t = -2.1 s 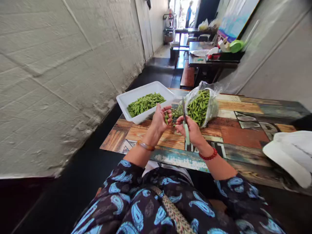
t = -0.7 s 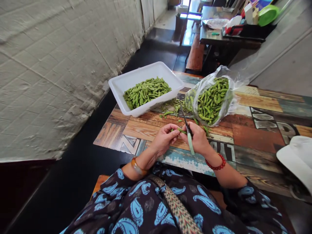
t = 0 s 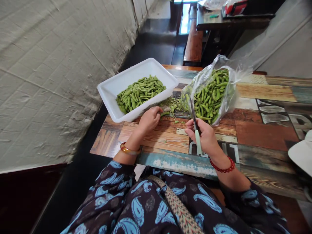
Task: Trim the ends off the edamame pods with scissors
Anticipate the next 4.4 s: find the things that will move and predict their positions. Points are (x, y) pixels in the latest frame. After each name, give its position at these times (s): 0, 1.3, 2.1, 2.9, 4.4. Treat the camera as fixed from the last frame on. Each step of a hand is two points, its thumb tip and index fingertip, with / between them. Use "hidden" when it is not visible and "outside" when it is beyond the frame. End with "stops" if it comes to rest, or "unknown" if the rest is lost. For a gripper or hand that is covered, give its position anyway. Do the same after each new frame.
scissors with mint green handles: (195, 126) (199, 123) (196, 125) (193, 129) (189, 126)
green edamame pod: (165, 114) (177, 115) (159, 115) (176, 118) (175, 113)
left hand: (159, 115)/(163, 115) (182, 116)/(179, 119) (161, 117)/(165, 111) (185, 120)/(181, 121) (177, 112)/(174, 112)
right hand: (185, 130)/(188, 127) (188, 126)/(190, 123) (185, 129)/(187, 125) (183, 136)/(186, 129) (181, 134)/(184, 125)

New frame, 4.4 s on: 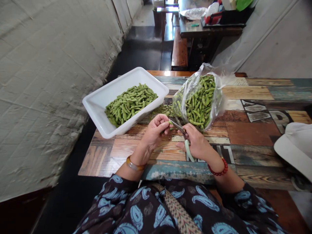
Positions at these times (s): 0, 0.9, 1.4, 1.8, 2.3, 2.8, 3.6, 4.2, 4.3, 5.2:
scissors with mint green handles: (184, 134) (184, 135) (184, 133) (189, 131) (192, 130) (185, 136) (187, 135) (184, 134) (184, 134) (200, 126)
green edamame pod: (170, 123) (172, 128) (171, 126) (177, 130) (179, 127) (172, 126) (170, 125) (167, 124) (167, 124) hidden
left hand: (171, 122)/(168, 122) (179, 129)/(178, 129) (172, 123)/(171, 119) (174, 124)/(173, 124) (181, 128)/(179, 129) (176, 127)/(174, 131) (172, 123)/(171, 124) (175, 126)/(172, 125) (175, 126)/(172, 125) (145, 101)/(148, 106)
right hand: (177, 143)/(179, 134) (177, 140)/(180, 135) (175, 138)/(178, 132) (181, 132)/(182, 131) (181, 133)/(183, 130) (176, 144)/(180, 137) (178, 140)/(180, 136) (177, 141)/(179, 133) (177, 141)/(179, 134) (189, 130)/(192, 128)

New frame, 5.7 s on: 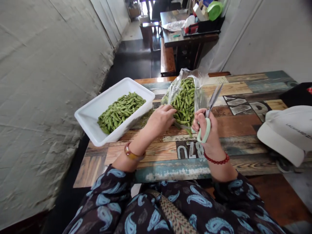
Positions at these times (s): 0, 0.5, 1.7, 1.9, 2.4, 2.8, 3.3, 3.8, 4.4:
scissors with mint green handles: (208, 114) (203, 115) (191, 121) (178, 131) (181, 124) (182, 123) (178, 126) (173, 133) (173, 133)
green edamame pod: hidden hidden hidden hidden (166, 130) (169, 127) (164, 128) (160, 129) (161, 129)
left hand: (173, 118)/(177, 112) (187, 123)/(191, 116) (157, 126)/(160, 122) (155, 130)/(157, 128) (165, 130)/(165, 132) (167, 126)/(167, 128) (167, 131)/(168, 130) (163, 127)/(166, 129) (165, 129)/(167, 130)
right hand: (197, 114)/(196, 117) (193, 116)/(193, 118) (181, 123)/(183, 123) (170, 136)/(171, 133) (173, 128)/(173, 122) (172, 127)/(174, 123) (170, 131)/(171, 125) (168, 141)/(167, 128) (168, 141)/(166, 129)

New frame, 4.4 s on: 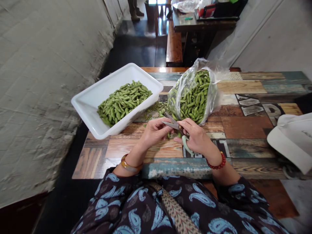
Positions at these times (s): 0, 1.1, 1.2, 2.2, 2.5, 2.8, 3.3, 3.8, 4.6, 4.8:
green edamame pod: (170, 125) (161, 119) (163, 119) (168, 122) (154, 117) hidden hidden hidden hidden hidden
green edamame pod: hidden hidden hidden hidden hidden (168, 131) (161, 120) (164, 124) (161, 119) (165, 119)
left hand: (176, 126)/(176, 127) (161, 116)/(160, 117) (161, 116)/(159, 117) (168, 121)/(165, 122) (155, 115)/(154, 113) (167, 130)/(166, 129) (167, 121)/(165, 122) (173, 127)/(172, 129) (167, 120)/(164, 121) (164, 117)/(160, 117)
right hand: (175, 138)/(175, 125) (176, 131)/(176, 125) (174, 134)/(175, 125) (171, 136)/(173, 128) (176, 131)/(178, 126) (176, 131)/(178, 126) (175, 133)/(177, 126) (172, 141)/(173, 130) (175, 134)/(177, 130) (174, 135)/(176, 130)

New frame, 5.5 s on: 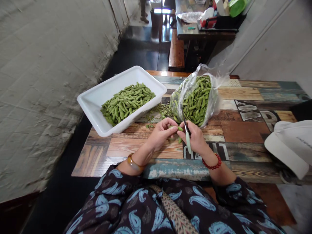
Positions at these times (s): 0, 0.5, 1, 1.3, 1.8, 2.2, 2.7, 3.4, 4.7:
green edamame pod: (179, 129) (180, 131) (173, 119) (173, 123) (173, 123) (174, 124) hidden hidden hidden
left hand: (179, 126)/(175, 127) (183, 132)/(181, 133) (173, 120)/(171, 122) (176, 123)/(174, 124) (176, 123)/(175, 125) (176, 124)/(176, 124) (171, 121)/(171, 124) (168, 120)/(166, 118) (169, 118)/(167, 118)
right hand: (177, 131)/(181, 130) (181, 132)/(183, 131) (177, 135)/(180, 128) (174, 138)/(178, 130) (175, 138)/(178, 130) (176, 135)/(179, 132) (182, 129)/(184, 126) (180, 131)/(182, 127) (175, 137)/(178, 135)

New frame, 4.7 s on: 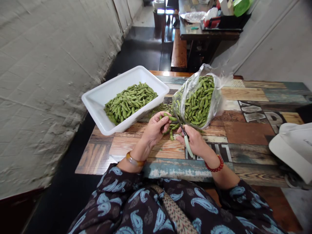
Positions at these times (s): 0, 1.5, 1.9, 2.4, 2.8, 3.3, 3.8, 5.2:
scissors with mint green handles: (184, 133) (189, 130) (190, 129) (189, 128) (185, 130) stops
green edamame pod: (171, 118) (163, 118) hidden hidden hidden hidden hidden hidden
green edamame pod: hidden hidden (167, 119) (165, 117) (174, 124) (171, 123) stops
left hand: (171, 118)/(169, 118) (166, 115)/(167, 117) (165, 117)/(167, 116) (169, 118)/(167, 119) (177, 124)/(176, 126) (174, 125)/(174, 125) (175, 126)/(173, 128) (178, 123)/(176, 124)
right hand: (177, 136)/(180, 135) (180, 133)/(183, 131) (181, 132)/(183, 129) (181, 132)/(183, 129) (177, 138)/(179, 131) (178, 138)/(180, 130) (178, 139)/(180, 134) (177, 137)/(180, 128)

